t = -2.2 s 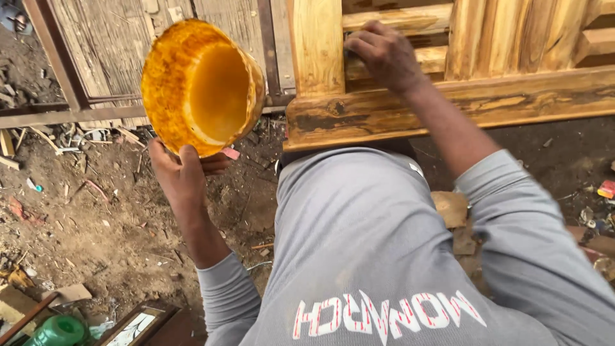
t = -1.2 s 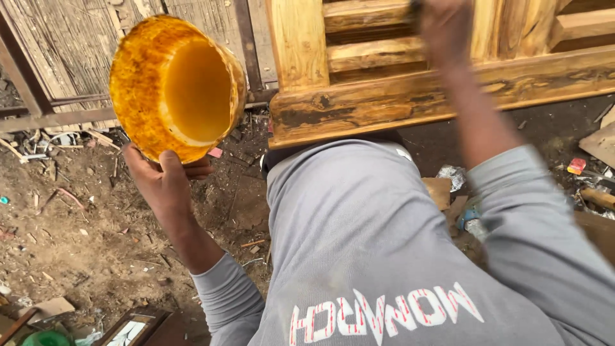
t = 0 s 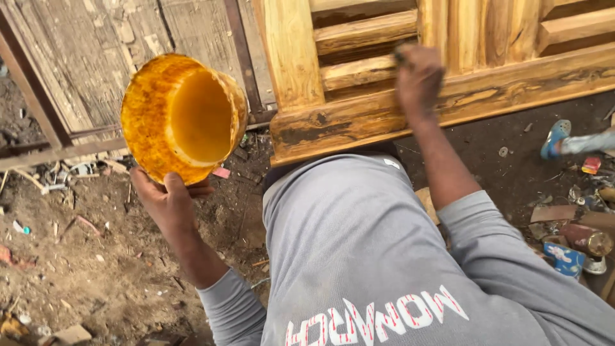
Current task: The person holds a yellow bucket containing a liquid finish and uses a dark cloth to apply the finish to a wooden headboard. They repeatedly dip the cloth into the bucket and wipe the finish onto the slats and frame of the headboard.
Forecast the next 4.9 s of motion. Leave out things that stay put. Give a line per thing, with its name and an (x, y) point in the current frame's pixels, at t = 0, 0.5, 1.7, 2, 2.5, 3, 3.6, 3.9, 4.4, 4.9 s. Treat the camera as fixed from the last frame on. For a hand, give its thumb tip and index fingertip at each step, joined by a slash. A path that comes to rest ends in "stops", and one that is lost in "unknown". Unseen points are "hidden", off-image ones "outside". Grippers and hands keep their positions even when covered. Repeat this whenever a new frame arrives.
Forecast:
yellow bucket: (184, 119) (183, 125) (185, 124) (185, 125) (186, 117) (185, 119) (178, 113) (198, 113) (257, 70) (289, 52)
dark cloth: (401, 56) (396, 60) (393, 31) (392, 23) (326, 37) (340, 29) (305, 31) (348, 28) (384, 41) (424, 55)
left hand: (172, 176)/(153, 157) (173, 180)/(156, 161) (174, 178)/(152, 159) (175, 179)/(153, 160) (174, 170)/(158, 156) (170, 169)/(152, 155) (179, 137)/(161, 120) (212, 132)/(191, 115) (278, 110)/(255, 93) (275, 91)/(252, 75)
right hand: (398, 49)/(396, 47) (398, 53)/(392, 56) (340, 28)/(332, 36) (400, 19)/(384, 19) (312, 47)/(325, 12) (338, 25)/(336, 17) (301, 38)/(303, 28) (342, 30)/(344, 24) (376, 31)/(369, 43) (447, 39)/(420, 37)

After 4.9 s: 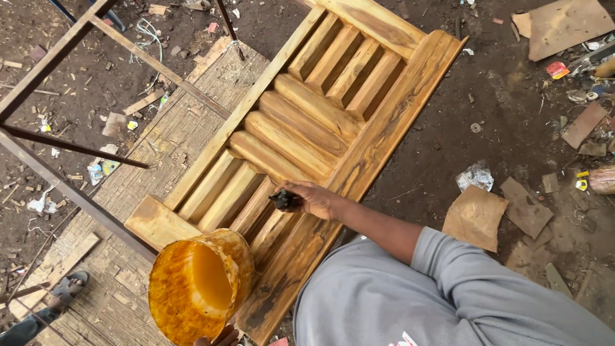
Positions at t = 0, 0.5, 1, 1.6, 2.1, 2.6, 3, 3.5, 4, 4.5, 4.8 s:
yellow bucket: (200, 286) (203, 286) (204, 287) (202, 287) (202, 289) (210, 270) (211, 270) (206, 272) (204, 271) (199, 285) (195, 289)
dark cloth: (285, 201) (275, 214) (239, 224) (263, 204) (263, 205) (283, 139) (246, 153) (200, 264) (238, 265) (205, 262) (203, 263)
left hand: (204, 325)/(187, 323) (208, 329)/(192, 327) (208, 326)/(195, 329) (210, 331)/(196, 331) (211, 333)/(195, 331) (213, 309)/(198, 312) (216, 309)/(207, 310) (211, 308)/(207, 313) (213, 306)/(206, 313) (207, 315)/(199, 324) (210, 316)/(198, 325)
right hand: (285, 186)/(277, 191) (274, 216)/(273, 204) (238, 225)/(237, 212) (265, 204)/(259, 198) (266, 203)/(257, 207) (286, 136)/(275, 129) (257, 141)/(237, 135) (212, 280)/(181, 256) (248, 268)/(227, 273) (214, 265)/(198, 265) (210, 266)/(202, 261)

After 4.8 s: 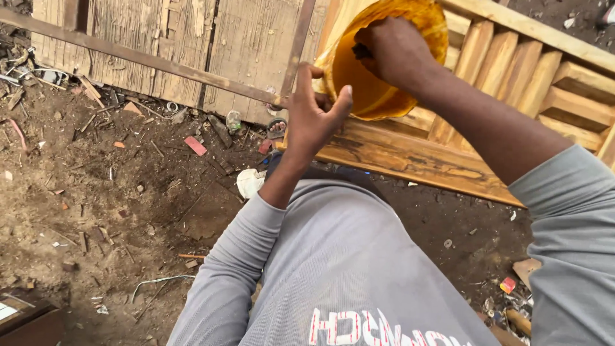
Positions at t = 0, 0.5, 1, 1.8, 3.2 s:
yellow bucket: (380, 60) (374, 68) (373, 71) (370, 73) (348, 54)
dark cloth: (362, 50) (369, 110) (368, 106) (367, 105) (381, 53)
left hand: (348, 89)/(324, 77) (339, 95)/(318, 78) (337, 98)/(319, 81) (340, 95)/(319, 77) (343, 86)/(312, 65)
right hand: (361, 61)/(364, 49) (369, 105)/(362, 100) (371, 113)/(363, 101) (371, 100)/(362, 85) (377, 52)/(383, 42)

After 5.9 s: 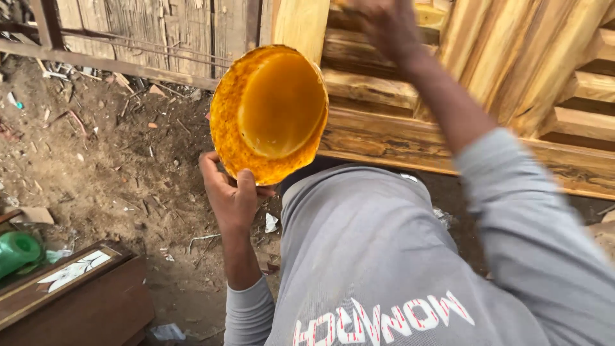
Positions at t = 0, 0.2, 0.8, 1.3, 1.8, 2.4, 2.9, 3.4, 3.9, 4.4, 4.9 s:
yellow bucket: (268, 114) (271, 113) (272, 112) (271, 111) (269, 108) (265, 101) (262, 101) (258, 103) (266, 96) (272, 94) (272, 93)
left hand: (243, 170)/(228, 150) (243, 170)/(227, 151) (239, 164)/(224, 146) (234, 160)/(221, 142) (235, 159)/(220, 139) (230, 144)/(216, 124) (227, 144)/(214, 127) (224, 142)/(212, 126) (227, 133)/(215, 118) (229, 127)/(217, 109) (227, 125)/(217, 109)
right hand: (367, 27)/(365, 20) (349, 34)/(342, 29) (333, 17)/(332, 16) (366, 39)/(360, 35) (365, 19)/(358, 17) outside (333, 2)/outside (334, 6)/outside outside outside outside

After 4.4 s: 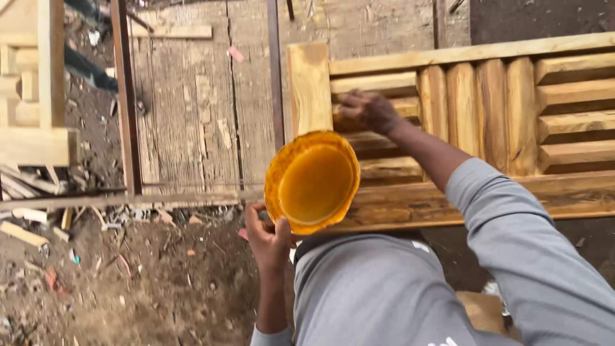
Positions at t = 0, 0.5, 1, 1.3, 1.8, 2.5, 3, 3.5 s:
yellow bucket: (312, 183) (312, 182) (310, 183) (311, 183) (303, 180) (302, 183) (287, 181) (283, 166)
dark cloth: (354, 100) (370, 98) (385, 96) (336, 103) (373, 99) (422, 92) (438, 139) (385, 161)
left hand: (282, 217)/(270, 204) (280, 215)/(270, 204) (277, 214)/(266, 202) (277, 215)/(266, 203) (273, 210)/(263, 199) (269, 212)/(264, 204) (254, 192)/(248, 187) (243, 177)/(239, 172)
right hand: (348, 108)/(340, 107) (373, 86)/(370, 87) (380, 99)/(379, 102) (346, 104)/(341, 102) (352, 98)/(344, 98) (419, 93)/(420, 86) (453, 135)/(439, 128) (381, 175)/(379, 144)

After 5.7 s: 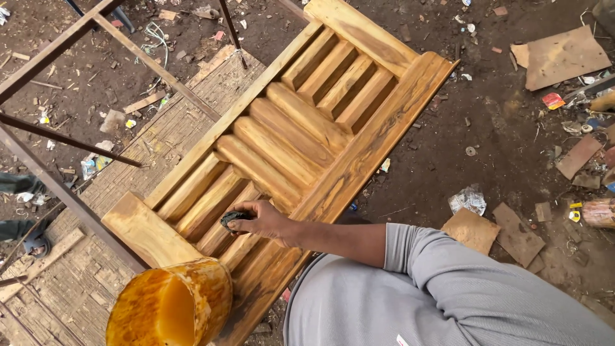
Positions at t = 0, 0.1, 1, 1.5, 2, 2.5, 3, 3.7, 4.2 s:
yellow bucket: hidden hidden (174, 300) (172, 303) (167, 305) (158, 319) (172, 311) (182, 315) (184, 317)
dark cloth: (235, 219) (233, 225) (183, 236) (168, 305) (161, 312) (153, 320) (198, 160) (203, 160) hidden
right hand: (229, 229)/(231, 213) (228, 231)/(229, 214) (189, 241)/(172, 225) (172, 299)/(162, 307) (184, 284)/(186, 284) (169, 313)/(142, 319) (199, 165)/(189, 157) (203, 161)/(199, 162) (203, 164)/(202, 169)

